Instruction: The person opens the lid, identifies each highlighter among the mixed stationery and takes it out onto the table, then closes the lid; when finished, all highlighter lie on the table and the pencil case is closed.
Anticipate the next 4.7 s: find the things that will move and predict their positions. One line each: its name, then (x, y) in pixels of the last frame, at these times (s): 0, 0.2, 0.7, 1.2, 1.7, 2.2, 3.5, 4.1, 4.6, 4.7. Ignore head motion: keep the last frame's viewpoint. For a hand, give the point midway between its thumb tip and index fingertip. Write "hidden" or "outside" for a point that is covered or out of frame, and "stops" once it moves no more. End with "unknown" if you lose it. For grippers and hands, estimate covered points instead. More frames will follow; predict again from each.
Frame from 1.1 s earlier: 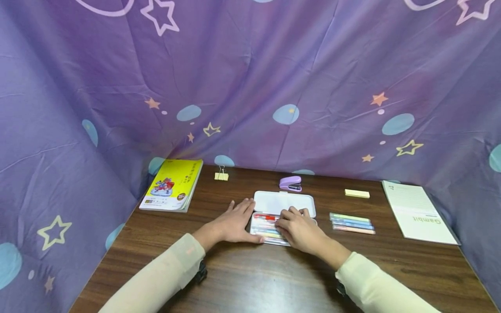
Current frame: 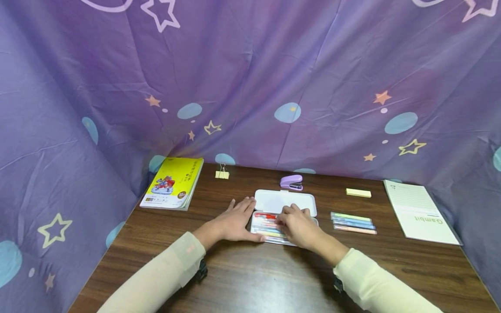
pink highlighter: (275, 230) (275, 229) (285, 221) (313, 220) (341, 225) (357, 231) stops
right hand: (284, 224) (284, 224) (291, 219) (314, 218) (342, 223) (359, 230) (350, 228) (309, 226) (287, 234) (285, 234)

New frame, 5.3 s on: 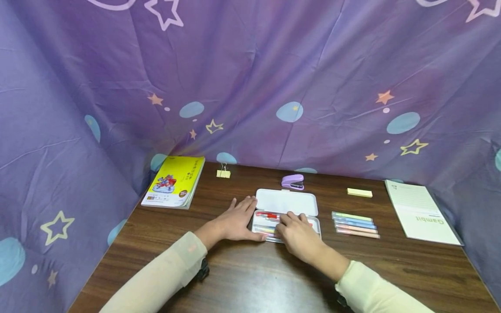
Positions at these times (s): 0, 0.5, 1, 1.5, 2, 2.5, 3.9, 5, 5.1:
yellow highlighter: (275, 231) (276, 230) (285, 223) (313, 223) (344, 228) (358, 236) stops
right hand: (286, 232) (283, 231) (291, 222) (316, 220) (348, 226) (364, 234) (362, 234) (288, 233) (287, 233)

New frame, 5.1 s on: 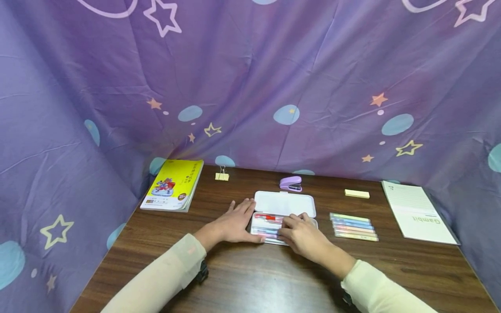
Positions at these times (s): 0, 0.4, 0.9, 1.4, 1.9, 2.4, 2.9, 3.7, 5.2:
purple highlighter: (274, 236) (273, 236) (273, 234) (273, 234) (273, 235) (278, 232) (287, 225) (313, 225) (356, 241)
right hand: (286, 234) (287, 235) (288, 233) (287, 234) (283, 231) (285, 231) (292, 223) (316, 221) (363, 241)

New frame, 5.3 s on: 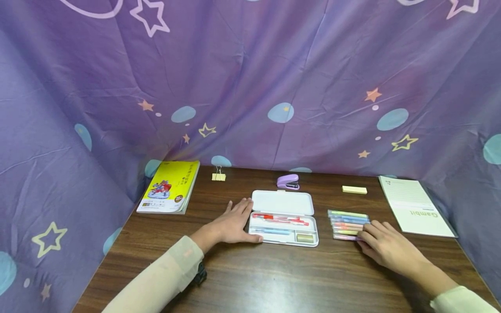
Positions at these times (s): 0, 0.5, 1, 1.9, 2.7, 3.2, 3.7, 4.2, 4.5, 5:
light blue highlighter: (272, 231) (272, 231) (272, 231) (272, 231) (272, 231) (272, 231) (271, 231) (271, 231) (271, 230) (282, 220)
right hand: (362, 238) (364, 237) (364, 236) (330, 226) (286, 231) (282, 231) (279, 232) (279, 233) (279, 232) (288, 221)

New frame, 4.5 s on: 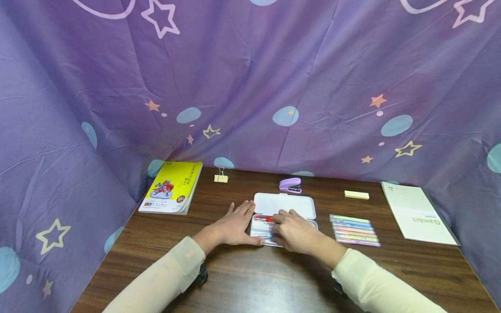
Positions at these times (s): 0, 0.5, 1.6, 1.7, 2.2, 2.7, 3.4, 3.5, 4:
light blue highlighter: (273, 233) (284, 223) (331, 233) (341, 235) (358, 244) (361, 247) (361, 248) (362, 248) hidden
right hand: (280, 235) (290, 225) (339, 230) (344, 232) (362, 242) stops

